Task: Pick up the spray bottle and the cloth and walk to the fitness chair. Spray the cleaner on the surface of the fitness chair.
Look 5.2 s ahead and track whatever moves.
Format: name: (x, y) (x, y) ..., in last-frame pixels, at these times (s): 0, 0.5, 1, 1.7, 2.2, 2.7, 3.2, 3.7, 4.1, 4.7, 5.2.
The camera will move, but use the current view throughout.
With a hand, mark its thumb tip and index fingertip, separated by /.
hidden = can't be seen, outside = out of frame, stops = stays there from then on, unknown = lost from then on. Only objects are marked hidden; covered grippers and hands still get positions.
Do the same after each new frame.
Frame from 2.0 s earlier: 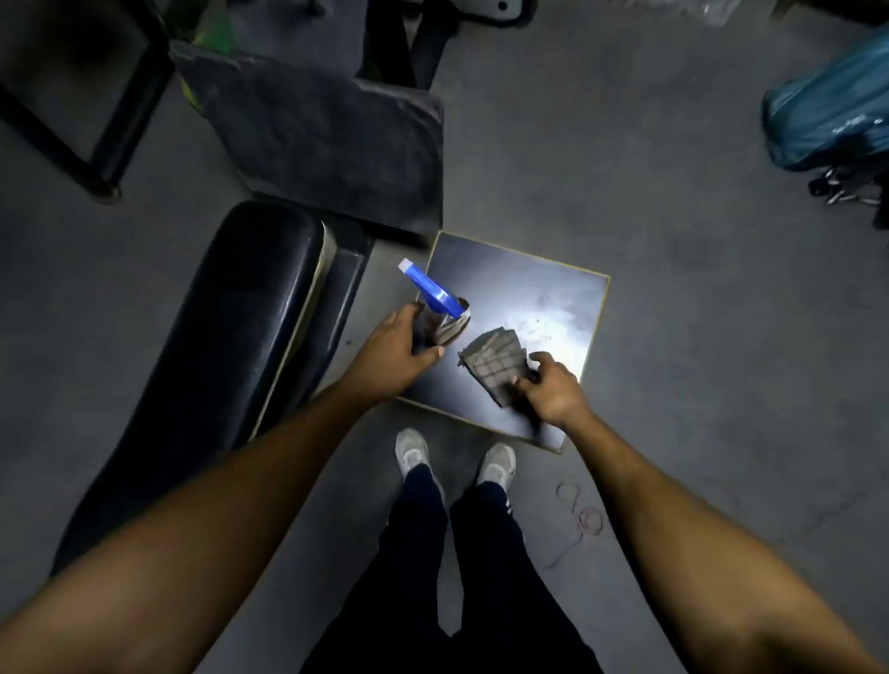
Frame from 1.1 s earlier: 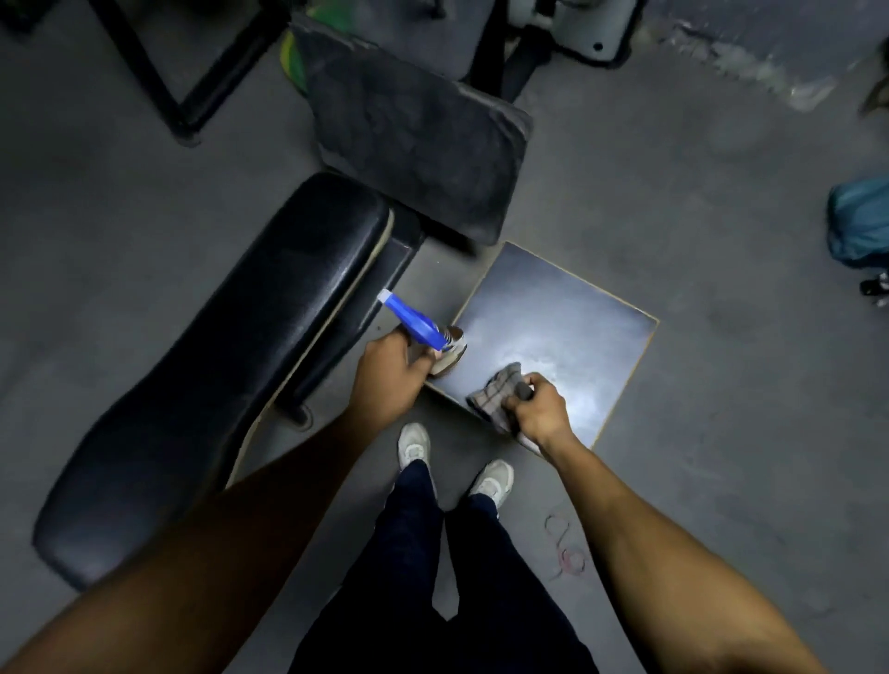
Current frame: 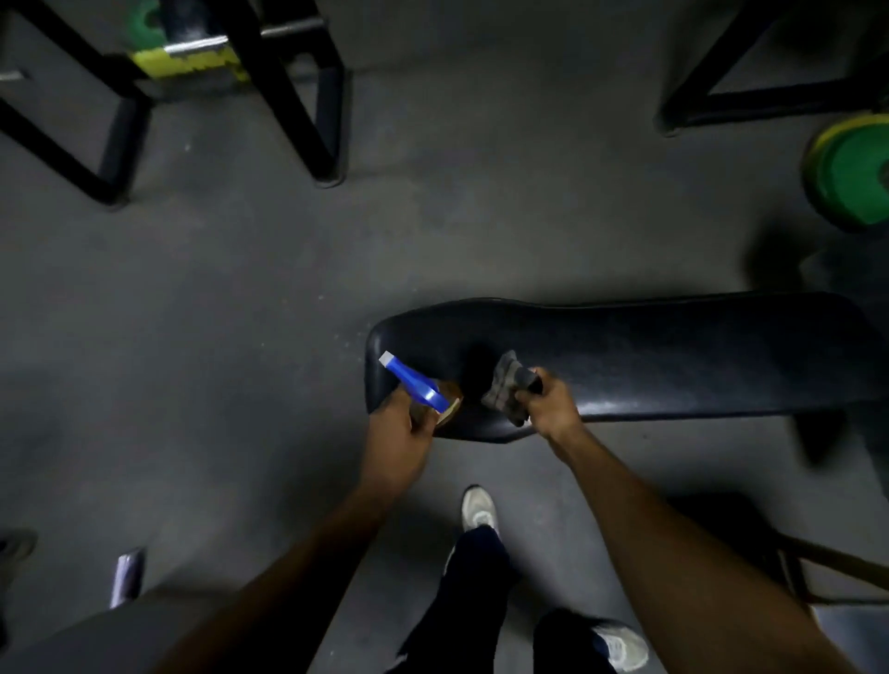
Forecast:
spray bottle with blue nozzle: (433, 397) (380, 378) (518, 364) outside outside outside (799, 395) (814, 418) (787, 420) (766, 440) (747, 477)
gray checked cloth: (508, 386) (454, 370) (460, 372) (469, 374) stops
left hand: (430, 413)/(427, 394) (380, 393)/(380, 373) (524, 377)/(518, 356) outside outside (834, 352)/(831, 345) (742, 368)/(770, 329) (744, 370)/(772, 328) (744, 371)/(773, 328) (700, 378)/(712, 330) (667, 397)/(677, 348)
right hand: (523, 399)/(518, 388) (473, 384)/(475, 369) (544, 384)/(547, 337) outside outside outside (819, 353)/(813, 364) (839, 385)/(841, 393) (797, 382)/(802, 391) (778, 398)/(776, 406) (750, 424)/(751, 432)

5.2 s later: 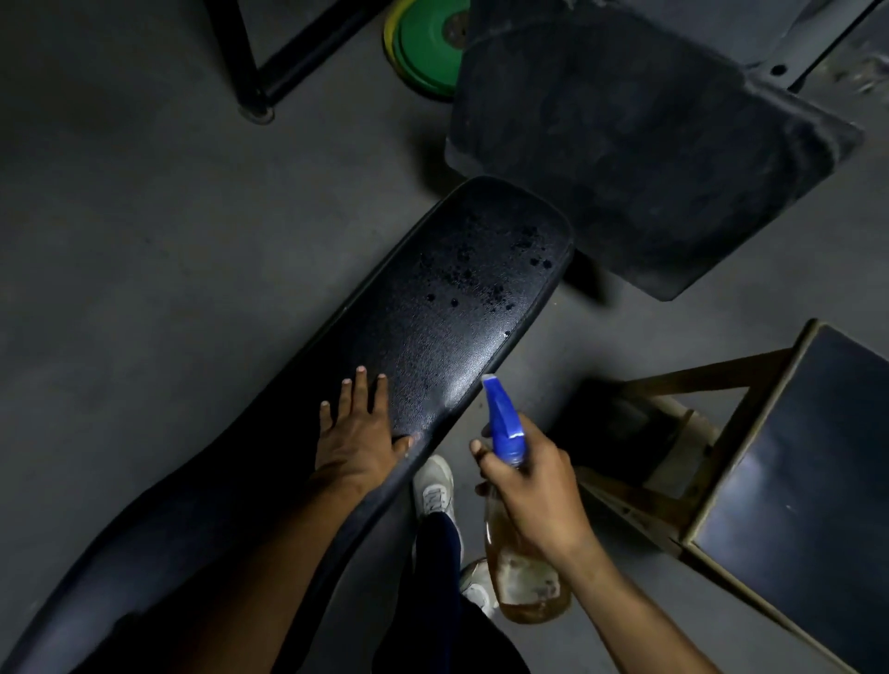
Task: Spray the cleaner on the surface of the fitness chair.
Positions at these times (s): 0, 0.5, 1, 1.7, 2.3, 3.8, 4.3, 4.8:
spray bottle with blue nozzle: (521, 514) (482, 498) (456, 554) (401, 624) (359, 616) (280, 673) outside (346, 640)
left hand: (413, 432)/(378, 370) (398, 460)/(372, 383) (394, 470)/(371, 385) (343, 498)/(307, 420) (314, 519)/(287, 434) (248, 567)/(208, 483) (246, 565)/(200, 486) (292, 572)/(234, 503)
right hand: (473, 443)/(489, 435) (438, 430)/(455, 428) (415, 485)/(433, 474) (358, 547)/(374, 540) (322, 541)/(337, 539) (227, 609)/(268, 590) (274, 632)/(298, 607) (299, 607)/(324, 570)

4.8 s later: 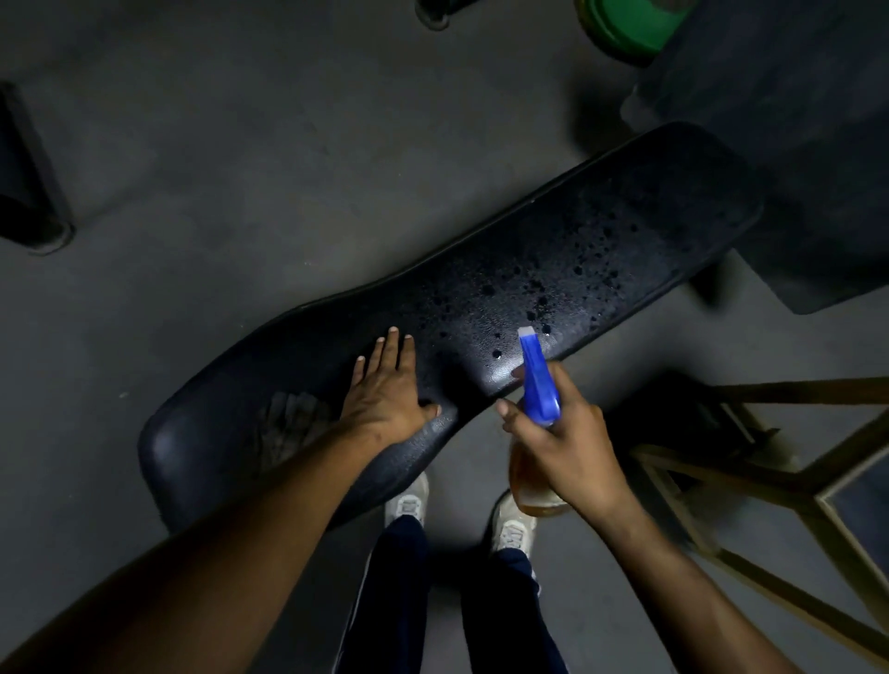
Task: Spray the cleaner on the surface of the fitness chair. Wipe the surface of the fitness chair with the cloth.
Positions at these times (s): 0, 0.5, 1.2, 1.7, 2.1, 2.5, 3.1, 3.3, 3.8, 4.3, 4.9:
spray bottle with blue nozzle: (539, 442) (531, 393) (406, 339) (408, 331) (410, 338) (410, 338) (410, 338) (410, 338) (410, 338) (410, 338) hidden
gray checked cloth: (292, 428) (292, 428) (291, 439) (288, 438) (299, 443) (341, 471) (587, 487) (680, 472) outside outside (783, 147)
left hand: (439, 403)/(403, 329) (440, 438)/(386, 374) (340, 433)/(277, 388) (325, 423)/(263, 394) (316, 436)/(261, 414) (348, 454)/(341, 454) (551, 477)/(557, 456) (609, 463)/(611, 442) (784, 370)/(778, 352) (772, 271)/(764, 255) (698, 176)/(679, 140)
right hand: (497, 405)/(521, 386) (488, 391)/(505, 357) (362, 350)/(381, 297) (374, 365)/(395, 293) (410, 391)/(436, 308) (460, 436)/(483, 373) (570, 448)/(553, 440) (643, 442)/(635, 437) (868, 361)/(839, 359) (812, 269)/(796, 256) (725, 204)/(744, 172)

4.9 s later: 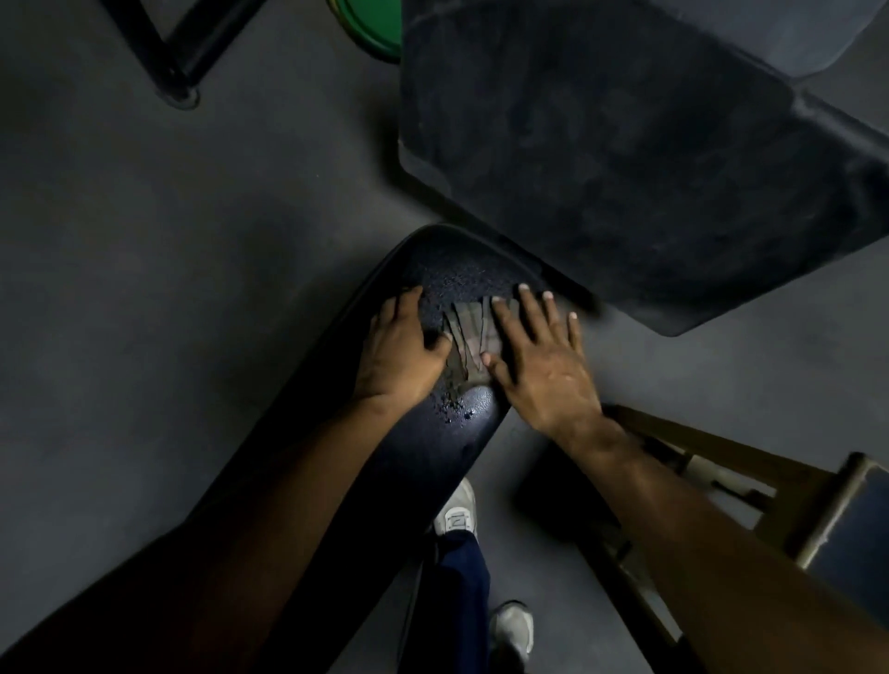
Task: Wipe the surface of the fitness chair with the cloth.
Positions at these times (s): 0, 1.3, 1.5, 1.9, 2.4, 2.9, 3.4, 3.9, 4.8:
gray checked cloth: (486, 341) (489, 292) (442, 261) (488, 310) (391, 259) (505, 292) (431, 252) (402, 350) (421, 328)
left hand: (445, 332)/(413, 283) (399, 342)/(374, 285) (399, 337)/(373, 281) (397, 340)/(364, 284) (383, 356)/(336, 306) (384, 357)/(335, 306) (377, 356)/(336, 309) (335, 367)/(308, 335) (329, 377)/(297, 351)
right hand: (492, 351)/(504, 294) (480, 286)/(493, 244) (429, 262)/(443, 218) (481, 310)/(493, 263) (374, 253)/(381, 226) (501, 284)/(527, 260) (414, 246)/(433, 210) (397, 355)/(391, 309) (410, 324)/(426, 280)

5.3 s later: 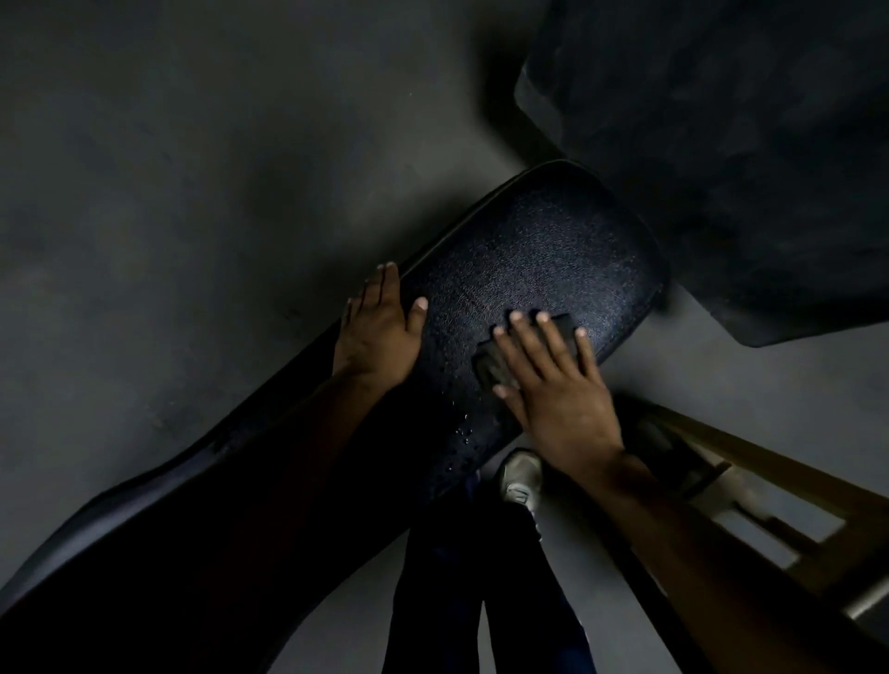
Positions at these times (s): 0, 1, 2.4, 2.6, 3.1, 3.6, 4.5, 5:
gray checked cloth: (517, 357) (483, 364) (387, 317) (341, 375) (398, 362) (431, 477) (424, 477) (352, 416)
left hand: (418, 300)/(384, 266) (390, 421)/(353, 380) (364, 467)/(321, 426) (346, 476)/(305, 432) (349, 481)/(304, 443) (342, 519)/(304, 478) (347, 569)/(309, 514) (350, 568)/(307, 518)
right hand: (504, 385)/(506, 330) (456, 379)/(460, 325) (358, 329)/(354, 281) (325, 396)/(308, 350) (373, 373)/(375, 322) (428, 499)/(405, 448) (411, 480)/(397, 430) (338, 419)/(344, 378)

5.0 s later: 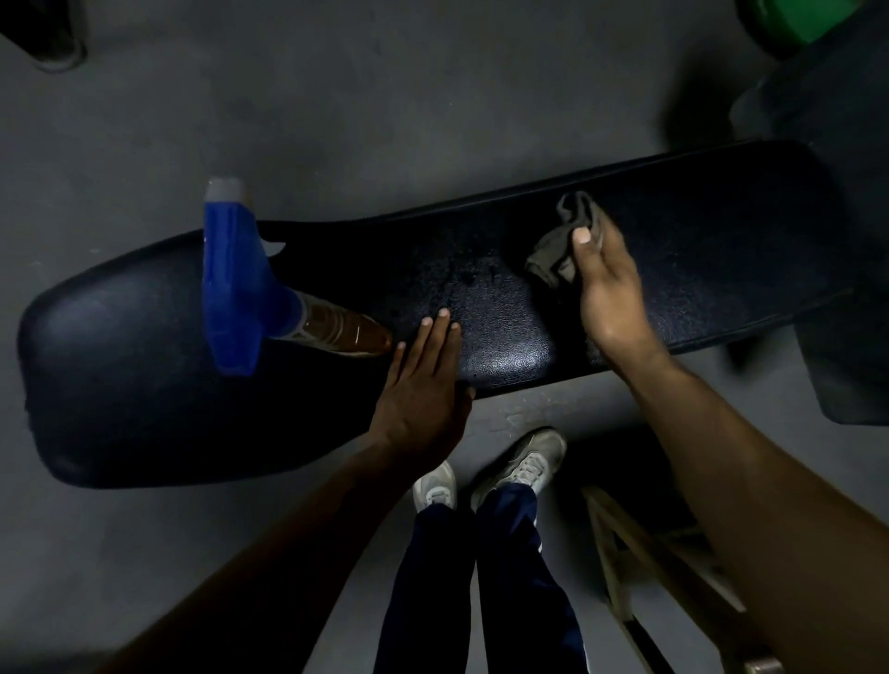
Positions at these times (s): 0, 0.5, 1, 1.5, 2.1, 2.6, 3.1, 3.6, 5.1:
gray checked cloth: (564, 242) (522, 292) (453, 238) (496, 217) (492, 261) (466, 390) (438, 255) (512, 220) (636, 397)
left hand: (468, 388)/(452, 323) (471, 390)/(451, 327) (477, 386)/(455, 327) (475, 391)/(450, 329) (448, 439)/(419, 375) (422, 453)/(392, 389) (421, 454)/(393, 389) (424, 453)/(391, 388) (563, 482)/(542, 401)
right hand: (569, 227)/(566, 209) (516, 327)/(500, 278) (443, 266)/(431, 217) (474, 241)/(475, 191) (483, 281)/(480, 235) (507, 436)/(450, 387) (451, 273)/(420, 231) (525, 246)/(498, 204) (651, 422)/(632, 390)

